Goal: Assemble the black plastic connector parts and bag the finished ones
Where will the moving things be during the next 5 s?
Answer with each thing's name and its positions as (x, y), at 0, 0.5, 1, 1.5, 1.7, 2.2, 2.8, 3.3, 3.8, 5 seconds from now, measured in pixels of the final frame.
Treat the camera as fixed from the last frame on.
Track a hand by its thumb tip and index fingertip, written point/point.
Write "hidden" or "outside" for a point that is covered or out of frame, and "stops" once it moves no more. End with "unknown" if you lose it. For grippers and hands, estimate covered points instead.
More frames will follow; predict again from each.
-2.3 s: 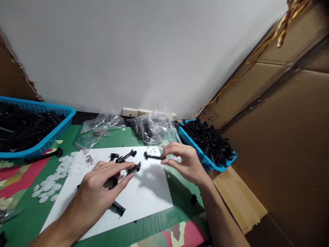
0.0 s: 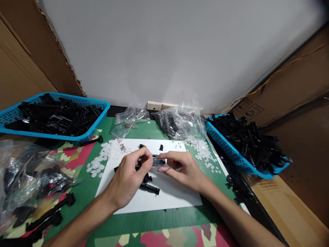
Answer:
long black plastic connector: (152, 161) (157, 161) (166, 159) (166, 159) (165, 159) (163, 173) stops
left hand: (153, 156)/(151, 166) (160, 161)/(162, 161) (160, 166)/(161, 164) (158, 167)/(162, 158) (157, 165)/(161, 156) (160, 175)/(164, 172) stops
right hand: (160, 168)/(159, 162) (166, 170)/(165, 172) (178, 161)/(171, 159) (179, 168)/(173, 166) (178, 165)/(174, 164) (179, 147)/(179, 148) (180, 148)/(178, 149) (179, 149)/(176, 150) stops

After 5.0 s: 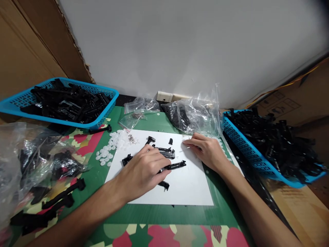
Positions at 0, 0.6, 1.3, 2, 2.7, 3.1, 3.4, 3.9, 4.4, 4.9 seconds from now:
long black plastic connector: (172, 166) (172, 166) (172, 166) (173, 166) (174, 162) (173, 157) (172, 154) (175, 150) stops
thin metal rod tool: hidden hidden hidden hidden (200, 143) hidden hidden hidden (194, 174) (193, 177)
left hand: (169, 170)/(171, 167) (169, 170)/(171, 167) (169, 170)/(172, 166) (169, 169)/(172, 167) (169, 166)/(173, 162) (168, 164)/(171, 162) (168, 163)/(168, 162) (165, 159)/(170, 156) (163, 159)/(167, 162) (169, 163)/(169, 161)
right hand: (190, 143)/(184, 144) (186, 141)/(185, 140) (190, 139)/(189, 140) (186, 142)/(185, 143) (185, 151)/(182, 144) (185, 155)/(187, 152) (182, 154)/(181, 151) (178, 159)/(178, 159) (179, 163)/(175, 165) (185, 162)/(179, 165)

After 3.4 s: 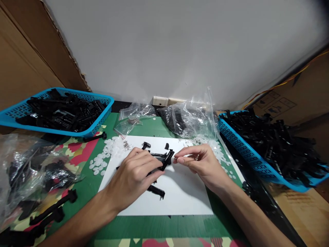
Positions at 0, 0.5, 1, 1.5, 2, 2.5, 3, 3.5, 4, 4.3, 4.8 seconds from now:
thin metal rod tool: hidden hidden (187, 182) (187, 185) (191, 180) (186, 173) (188, 179) (180, 180) (187, 186) (183, 193) (185, 195)
left hand: (162, 170)/(163, 169) (158, 166)/(163, 163) (157, 166)/(159, 169) (163, 170)/(161, 168) (162, 169)/(161, 167) (161, 170)/(166, 166) (156, 167)/(162, 168) (155, 167)/(162, 168) (156, 167)/(162, 168) (156, 168)/(163, 170) (156, 170)/(164, 172)
right hand: (176, 160)/(176, 157) (172, 166)/(172, 166) (172, 170)/(167, 172) (179, 169)/(171, 172) (176, 168)/(172, 174) (171, 165)/(168, 170) (177, 166)/(173, 159) (178, 166)/(170, 173) (178, 167)/(172, 168) (181, 171)/(169, 170) (180, 171)/(169, 174)

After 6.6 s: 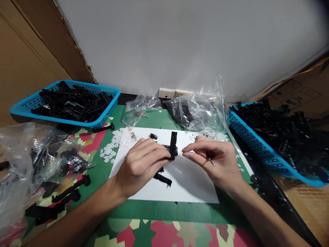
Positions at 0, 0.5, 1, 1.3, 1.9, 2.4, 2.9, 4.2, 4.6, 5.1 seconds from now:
long black plastic connector: (173, 146) (175, 148) (175, 149) (178, 152) (180, 154) (182, 158) (176, 161) (173, 162) (173, 162) (180, 150)
thin metal rod tool: (211, 161) (206, 173) (211, 170) (212, 162) (222, 164) (208, 167) hidden (185, 150) (193, 145) hidden
left hand: (168, 157)/(170, 157) (166, 159)/(171, 161) (166, 160)/(171, 163) (165, 161)/(173, 165) (176, 163)/(175, 164) (175, 165)/(179, 158) (171, 164)/(174, 161) (172, 164)/(173, 167) (171, 163)/(174, 162) (169, 155)/(170, 146)
right hand: (185, 153)/(183, 154) (181, 159)/(178, 161) (179, 161)/(177, 162) (178, 164)/(176, 166) (182, 169)/(181, 148) (191, 155)/(183, 153) (189, 146)/(180, 148) (179, 153)/(178, 164) (188, 147)/(184, 158) (199, 146)/(193, 145)

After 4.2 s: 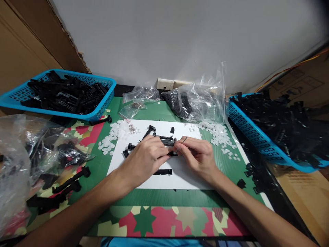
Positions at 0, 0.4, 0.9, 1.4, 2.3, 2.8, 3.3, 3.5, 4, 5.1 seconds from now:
long black plastic connector: (172, 152) (172, 153) (179, 141) hidden hidden hidden hidden hidden hidden hidden
long black plastic connector: (161, 172) (161, 172) (161, 172) (159, 175) (164, 157) (151, 139) (158, 126) (161, 129) (161, 131) (168, 136)
thin metal rod tool: (184, 141) (192, 135) hidden hidden hidden hidden hidden hidden hidden hidden
left hand: (171, 155)/(172, 157) (170, 154)/(173, 153) (168, 145)/(169, 137) (167, 184)/(166, 175) (174, 145)/(172, 141) (155, 123)/(157, 125) (168, 131)/(158, 111) (172, 137)/(156, 110) (171, 138)/(157, 112) (174, 151)/(166, 121)
right hand: (178, 144)/(177, 154) (187, 138)/(183, 148) (198, 136)/(192, 135) (275, 78)/(283, 72) (174, 154)/(169, 139) (185, 129)/(183, 132) (177, 139)/(176, 140) (178, 138)/(176, 136) (179, 136)/(177, 139) (181, 146)/(179, 145)

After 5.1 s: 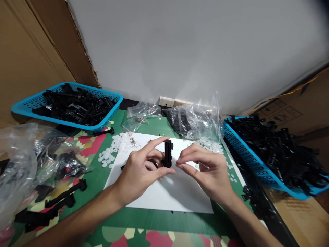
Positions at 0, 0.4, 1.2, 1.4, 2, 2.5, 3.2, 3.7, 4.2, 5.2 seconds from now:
long black plastic connector: (168, 154) (176, 156) (164, 151) (164, 148) (168, 150) (173, 157) (173, 177) (172, 176) (169, 185) (179, 189)
thin metal rod tool: hidden hidden hidden hidden hidden hidden (203, 185) hidden hidden (216, 199)
left hand: (173, 169)/(167, 138) (172, 165)/(175, 155) (162, 147)/(162, 150) (162, 147)/(160, 148) (166, 151)/(164, 152) (169, 155)/(170, 161) (176, 164)/(175, 172) (173, 165)/(170, 172) (167, 155)/(164, 163) (172, 161)/(174, 168)
right hand: (180, 164)/(178, 164) (186, 165)/(179, 169) (186, 167)/(182, 170) (197, 145)/(197, 148) (190, 148)/(190, 150) (183, 163)/(182, 162) (184, 165)/(183, 169) (182, 167)/(180, 169) (183, 172)/(181, 175) (183, 175)/(182, 178)

